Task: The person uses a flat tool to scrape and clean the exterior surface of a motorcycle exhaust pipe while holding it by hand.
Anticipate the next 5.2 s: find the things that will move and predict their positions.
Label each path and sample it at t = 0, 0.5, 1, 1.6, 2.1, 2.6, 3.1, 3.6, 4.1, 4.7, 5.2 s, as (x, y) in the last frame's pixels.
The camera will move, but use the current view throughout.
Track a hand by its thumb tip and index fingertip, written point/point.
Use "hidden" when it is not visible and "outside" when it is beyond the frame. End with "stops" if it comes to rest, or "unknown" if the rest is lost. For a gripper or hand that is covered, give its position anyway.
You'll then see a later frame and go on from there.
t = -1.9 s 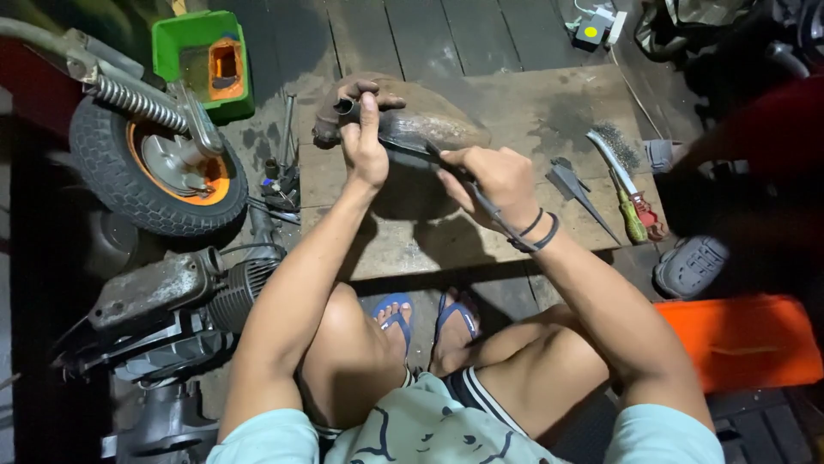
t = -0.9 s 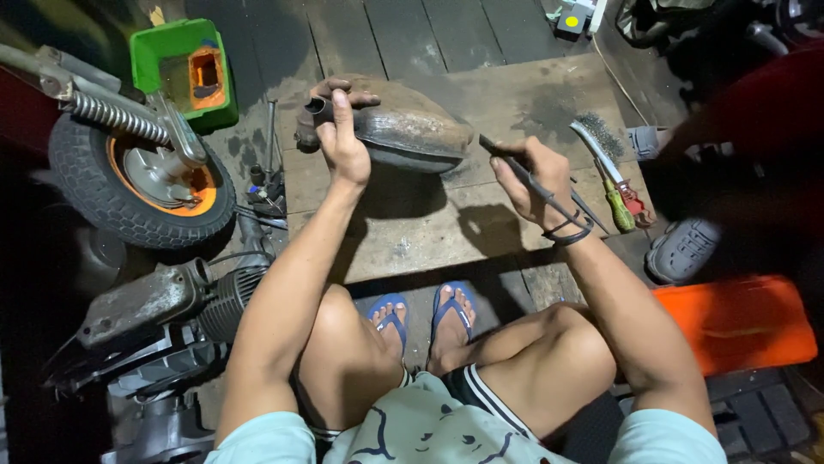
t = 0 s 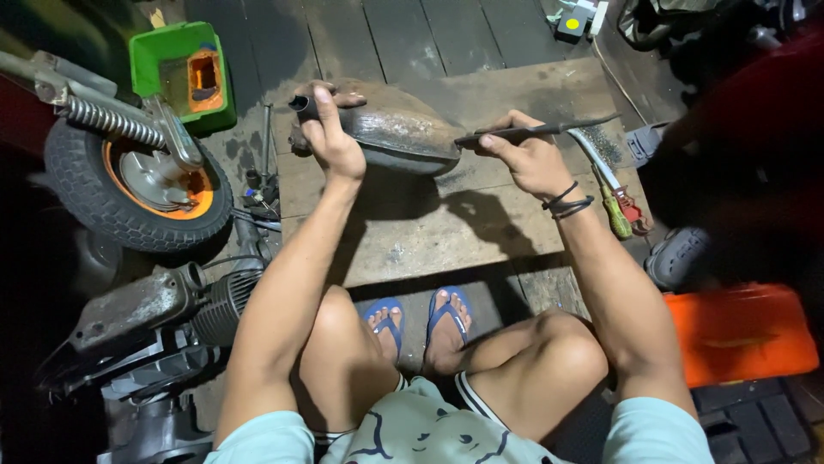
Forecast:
flat metal file: (536, 130) (534, 122) (530, 104) (526, 101) (533, 98) (534, 98) (526, 98) (537, 94) (532, 94) (527, 94) (524, 99)
left hand: (320, 93)/(338, 88) (317, 88)/(332, 89) (316, 81)/(334, 84) (314, 70)/(356, 83) (315, 73)/(354, 83) (314, 74)/(358, 89) (313, 72)/(357, 85) (314, 66)/(357, 80) (312, 67)/(355, 80) (311, 67)/(344, 75) (309, 66)/(341, 74)
right hand: (482, 136)/(489, 141) (478, 135)/(487, 134) (470, 127)/(483, 125) (467, 122)/(477, 127) (473, 117)/(488, 119) (469, 121)/(482, 124) (465, 129)/(474, 131) (478, 110)/(493, 116) (468, 118)/(478, 122) (468, 121)/(476, 124) (462, 125)/(470, 125)

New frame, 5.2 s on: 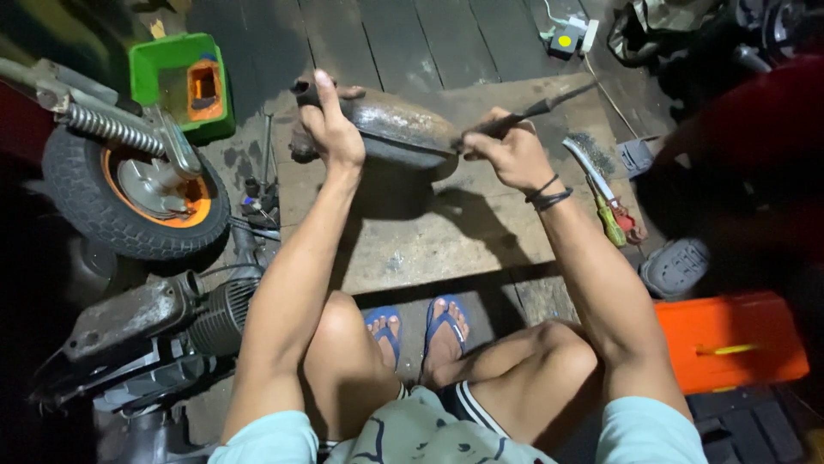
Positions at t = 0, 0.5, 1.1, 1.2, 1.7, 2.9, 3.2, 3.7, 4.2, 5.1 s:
rusty motorcycle exhaust muffler: (388, 129) (390, 132) (388, 134) (387, 132) (387, 134) (369, 150) (372, 146) (384, 146) (386, 149) (377, 148)
flat metal file: (524, 113) (526, 111) (522, 110) (516, 107) (520, 111) (431, 158) (449, 175) (452, 178) (518, 177) (421, 168)
left hand: (318, 79)/(348, 88) (320, 81)/(365, 94) (318, 85)/(354, 98) (320, 85)/(355, 97) (318, 84)/(358, 96) (328, 112)/(338, 108) (328, 114)/(335, 108) (324, 111)/(361, 117) (324, 108)/(364, 113) (325, 115)/(361, 121)
right hand: (465, 137)/(472, 138) (465, 135)/(474, 136) (461, 141)/(464, 145) (458, 147)/(463, 146) (462, 143)/(465, 145) (383, 149)/(376, 137) (394, 164)/(391, 153) (398, 168)/(390, 153) (470, 165)/(478, 164) (372, 164)/(362, 143)

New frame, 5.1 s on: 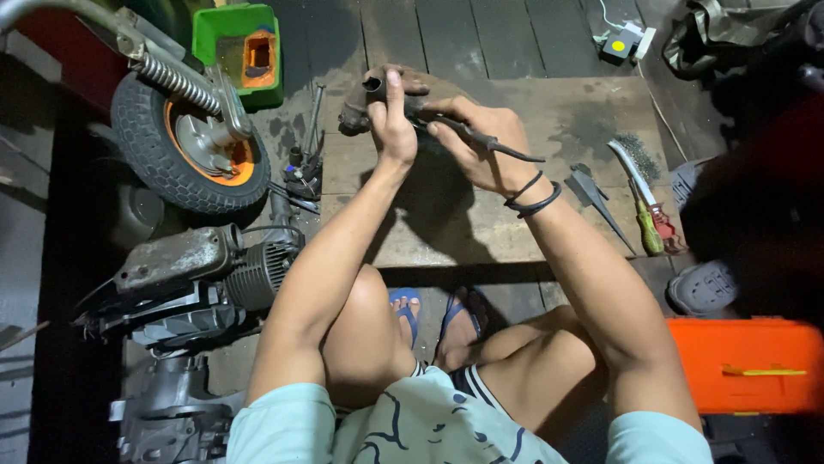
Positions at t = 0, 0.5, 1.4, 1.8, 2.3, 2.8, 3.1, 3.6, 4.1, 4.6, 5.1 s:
flat metal file: (479, 138) (489, 128) (497, 132) (539, 169) (531, 182) (536, 175) (570, 172) (575, 169) stops
left hand: (391, 78)/(422, 90) (393, 77)/(419, 89) (394, 76)/(426, 88) (392, 77)/(422, 87) (391, 78)/(412, 81) (390, 78)/(404, 77) (391, 74)/(419, 84) stops
right hand: (432, 128)/(425, 108) (441, 120)/(440, 118) (449, 115)/(444, 109) (498, 149)/(511, 156) (487, 159)/(484, 154) (490, 157)/(485, 146) (525, 150)/(525, 145) (530, 157)/(531, 149) (529, 160)/(535, 157) (534, 154)/(538, 152) (534, 153)/(537, 151)

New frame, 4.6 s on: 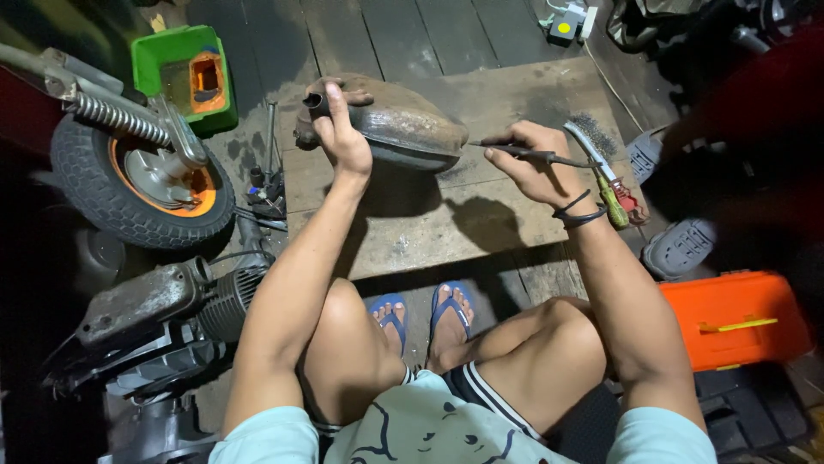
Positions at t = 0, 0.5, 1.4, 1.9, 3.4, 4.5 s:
flat metal file: (536, 155) (533, 154) (544, 147) (545, 145) (542, 139) (531, 114)
left hand: (331, 89)/(364, 96) (331, 89)/(362, 96) (330, 91)/(343, 89) (330, 86)/(343, 84) (334, 88)/(345, 91) (329, 86)/(338, 90)
right hand: (487, 149)/(491, 146) (487, 148)/(491, 145) (490, 139)/(495, 128) (492, 136)/(494, 126) (491, 139)/(492, 130) (481, 130)/(490, 130)

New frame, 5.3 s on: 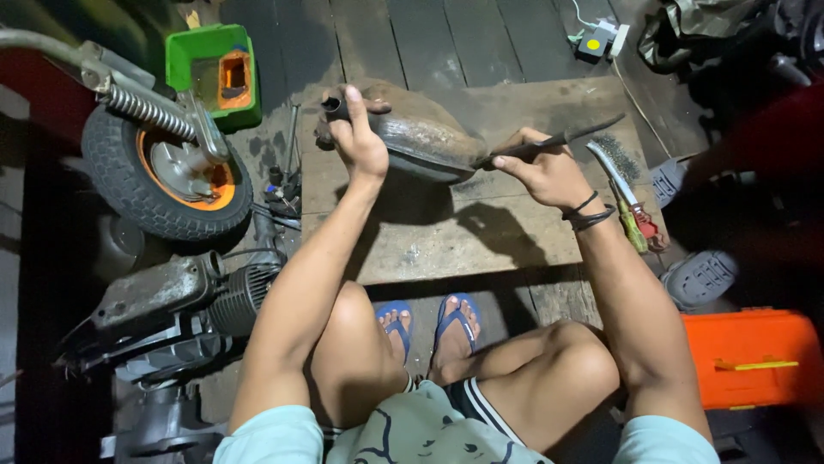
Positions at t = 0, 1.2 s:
rusty motorcycle exhaust muffler: (412, 135) (399, 146)
flat metal file: (547, 143) (505, 184)
left hand: (349, 93)/(365, 91) (353, 114)/(362, 108)
right hand: (495, 158)/(507, 161) (460, 175)/(470, 179)

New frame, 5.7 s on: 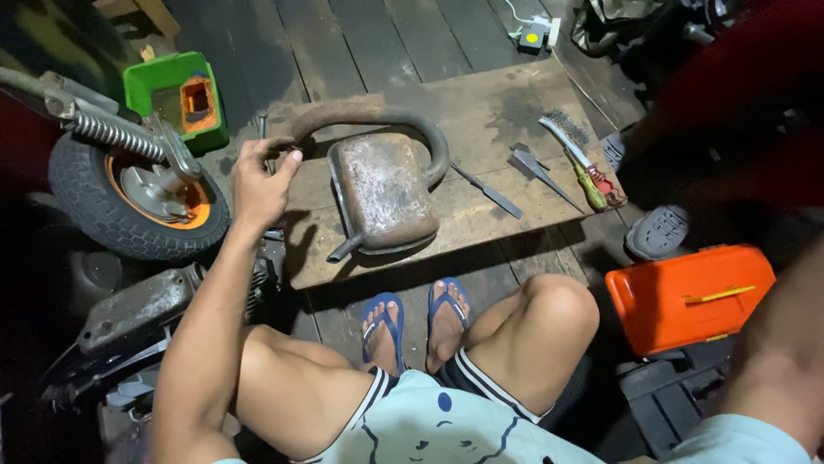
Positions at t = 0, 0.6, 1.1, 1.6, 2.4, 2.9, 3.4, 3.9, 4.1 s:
white smartphone: hidden hidden (758, 5) (747, 4) (716, 5) (684, 4) outside (663, 8) (636, 13)
left hand: (298, 154)/(289, 142) (297, 153)/(289, 142) (297, 154)/(291, 142) (298, 154)/(292, 143) (300, 155)/(293, 143) (297, 157)/(292, 145) (303, 155)/(297, 142) (304, 155)/(298, 141) (345, 129)/(336, 112)

